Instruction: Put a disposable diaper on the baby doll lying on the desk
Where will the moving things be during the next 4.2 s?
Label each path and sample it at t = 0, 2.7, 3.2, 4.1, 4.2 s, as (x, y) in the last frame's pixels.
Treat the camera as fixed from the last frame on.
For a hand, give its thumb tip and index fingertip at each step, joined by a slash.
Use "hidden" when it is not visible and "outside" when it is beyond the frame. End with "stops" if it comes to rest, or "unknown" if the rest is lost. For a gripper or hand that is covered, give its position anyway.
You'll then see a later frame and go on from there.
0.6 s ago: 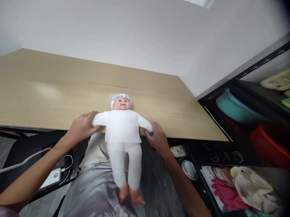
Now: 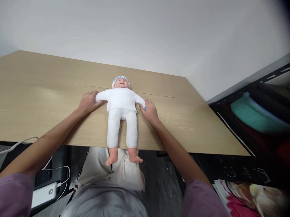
baby doll in white outfit: (122, 107) (122, 96) (122, 96) (122, 94) (122, 94)
white disposable diaper: (131, 173) (119, 176) (120, 177) (119, 146) (119, 146)
left hand: (105, 101)/(99, 95) (123, 186)/(124, 171) (124, 184)/(124, 168) (122, 125)/(131, 126) (124, 124)/(131, 125)
right hand: (141, 104)/(142, 100) (127, 188)/(129, 172) (117, 163)/(119, 144) (116, 151)/(113, 138) (116, 151)/(113, 139)

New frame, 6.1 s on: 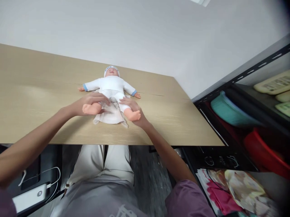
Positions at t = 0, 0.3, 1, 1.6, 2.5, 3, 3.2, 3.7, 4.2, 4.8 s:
white disposable diaper: (112, 112) (112, 112) (109, 110) (112, 93) (113, 101) (113, 104) (112, 103) (111, 103) (111, 98) (106, 102)
left hand: (105, 111)/(110, 107) (91, 118)/(101, 114) (100, 116)/(101, 114) unknown
right hand: (125, 107)/(122, 105) (128, 116)/(120, 116) (122, 116)/(117, 113) (121, 84)/(120, 88) (129, 101)/(130, 102) (129, 100)/(132, 105) (129, 94)/(132, 100) (119, 95)/(119, 92) (122, 91)/(117, 89) (100, 89)/(101, 88)

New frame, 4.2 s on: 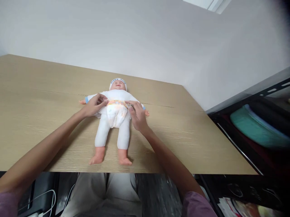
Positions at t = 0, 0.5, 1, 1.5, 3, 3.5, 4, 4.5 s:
white disposable diaper: (116, 114) (112, 117) (113, 119) (114, 119) (116, 113) (116, 110) (116, 112) (116, 113)
left hand: (110, 101)/(107, 100) (103, 99)/(98, 99) (96, 110)/(88, 113) (110, 96)/(109, 103) (113, 126)/(106, 127) (112, 121)/(110, 121) (112, 119)/(102, 112) (113, 120)/(111, 118)
right hand: (129, 107)/(124, 103) (104, 103)/(105, 102) (104, 109)/(103, 99) (106, 104)/(106, 92) (118, 128)/(119, 127) (116, 123)/(117, 121) (119, 121)/(125, 119) (118, 122)/(120, 124)

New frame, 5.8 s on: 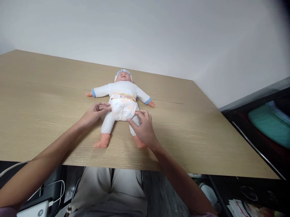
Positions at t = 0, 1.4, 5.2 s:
baby doll in white outfit: (123, 101) outside outside
white disposable diaper: (123, 108) outside (128, 168)
right hand: (129, 118)/(131, 116) (144, 197)/(131, 185) (134, 158)/(136, 153)

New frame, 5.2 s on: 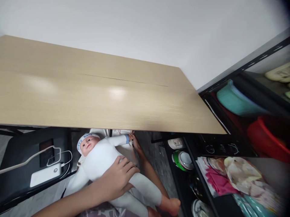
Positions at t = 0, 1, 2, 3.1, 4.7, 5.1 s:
baby doll in white outfit: (112, 169) (107, 173) (122, 144) (118, 89) (118, 81) (118, 81)
white disposable diaper: (122, 133) (123, 135) (123, 135) (123, 135) (123, 135) (123, 147)
left hand: (133, 187)/(139, 173) (90, 175)/(90, 169) (94, 131)/(95, 119) (105, 81)/(101, 77) (109, 131)/(111, 126) (124, 143)/(119, 142)
right hand: (127, 130)/(129, 127) (108, 145)/(107, 141) (143, 126)/(144, 121) (132, 85)/(135, 82) (139, 136)/(141, 128) (131, 146)/(133, 142)

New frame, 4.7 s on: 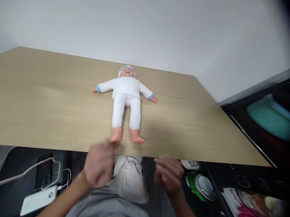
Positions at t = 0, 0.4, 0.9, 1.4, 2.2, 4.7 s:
white disposable diaper: (130, 179) (130, 178) outside (126, 201) (123, 156) (127, 121)
left hand: (114, 161)/(116, 152) (131, 170)/(125, 165) outside (122, 192)/(125, 179) (102, 154)/(108, 146) (119, 117)/(122, 112)
right hand: (151, 165)/(155, 158) (139, 173)/(141, 166) outside (132, 195)/(137, 181) (116, 160)/(116, 143) (141, 116)/(135, 111)

